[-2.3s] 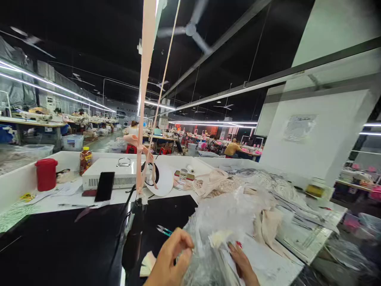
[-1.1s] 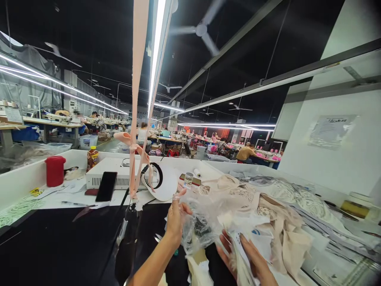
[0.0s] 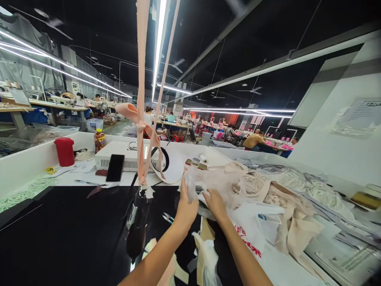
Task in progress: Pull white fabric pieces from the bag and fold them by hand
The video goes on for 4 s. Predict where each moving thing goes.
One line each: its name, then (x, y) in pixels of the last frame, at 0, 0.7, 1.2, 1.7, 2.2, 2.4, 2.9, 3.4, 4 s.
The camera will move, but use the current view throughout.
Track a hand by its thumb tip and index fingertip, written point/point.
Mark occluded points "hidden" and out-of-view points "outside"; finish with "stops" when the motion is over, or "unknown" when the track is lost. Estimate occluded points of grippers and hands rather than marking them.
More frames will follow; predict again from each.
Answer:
bunch of white fabric pieces: (207, 258) (208, 266) (209, 265) (206, 265) (205, 258) (206, 258) (210, 256) (214, 254) (226, 255)
left hand: (198, 201)/(183, 177) (199, 242)/(203, 236) (203, 251)/(196, 259) (205, 254)/(201, 256) (203, 251)/(197, 257) (206, 248)/(197, 255) (208, 246)/(200, 255) (207, 236)/(205, 249) (195, 225)/(194, 237)
right hand: (201, 190)/(204, 186) (220, 248)/(217, 248) (216, 256)/(216, 255) (215, 257)/(216, 266) (213, 255)/(213, 254) (215, 254)/(216, 245) (214, 253)/(212, 259) (213, 250)/(211, 253) (231, 249)/(228, 244)

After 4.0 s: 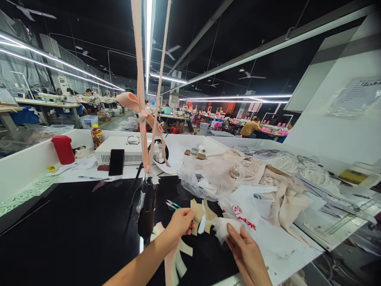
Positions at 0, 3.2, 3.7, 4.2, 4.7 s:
bunch of white fabric pieces: (225, 229) outside outside outside outside
left hand: (197, 209)/(197, 218) (225, 268)/(222, 270) (201, 267)/(202, 275) (189, 273)/(190, 283) outside/(189, 285)

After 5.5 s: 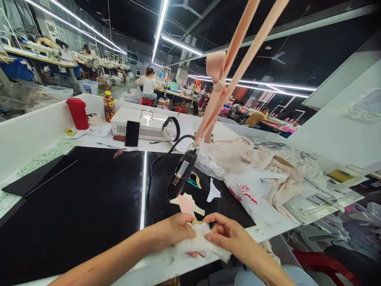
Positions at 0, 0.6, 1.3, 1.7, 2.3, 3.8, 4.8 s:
bunch of white fabric pieces: (201, 241) (197, 228) (195, 245) (193, 244) (190, 243) (186, 237) (192, 217)
left hand: (198, 239)/(202, 232) (199, 228)/(197, 220) (188, 250)/(196, 236) (188, 208)/(192, 215) (185, 202)/(188, 209) (182, 202)/(185, 203) (179, 205)/(185, 195)
right hand: (204, 233)/(204, 227) (232, 225)/(216, 220) (192, 243)/(204, 252) unknown

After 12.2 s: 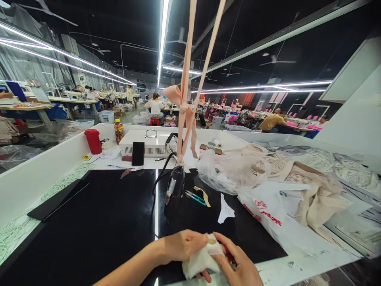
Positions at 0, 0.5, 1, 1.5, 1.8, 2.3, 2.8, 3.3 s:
bunch of white fabric pieces: (202, 258) (205, 255) (201, 262) (204, 254) (202, 250) (198, 248) (196, 249) (199, 247)
stack of pink and cream fabric pieces: (205, 245) (206, 243) (202, 251) (197, 249) (192, 244) (188, 241) stops
white T-shaped piece: (225, 210) (225, 210) (225, 210) (225, 210) (225, 209) (219, 204) (234, 205) hidden
left hand: (213, 241)/(222, 263) (214, 265)/(217, 257) outside/(204, 260) (209, 262)/(207, 263) (216, 246)/(219, 247) (197, 253)/(205, 260) (193, 247)/(200, 270) (194, 250)/(205, 258)
right hand: (217, 250)/(214, 236) (213, 250)/(210, 237) (209, 256)/(214, 259) (213, 241)/(211, 234) (227, 214)/(233, 225) (224, 210)/(227, 214) (238, 215)/(243, 217) (224, 206)/(227, 211)

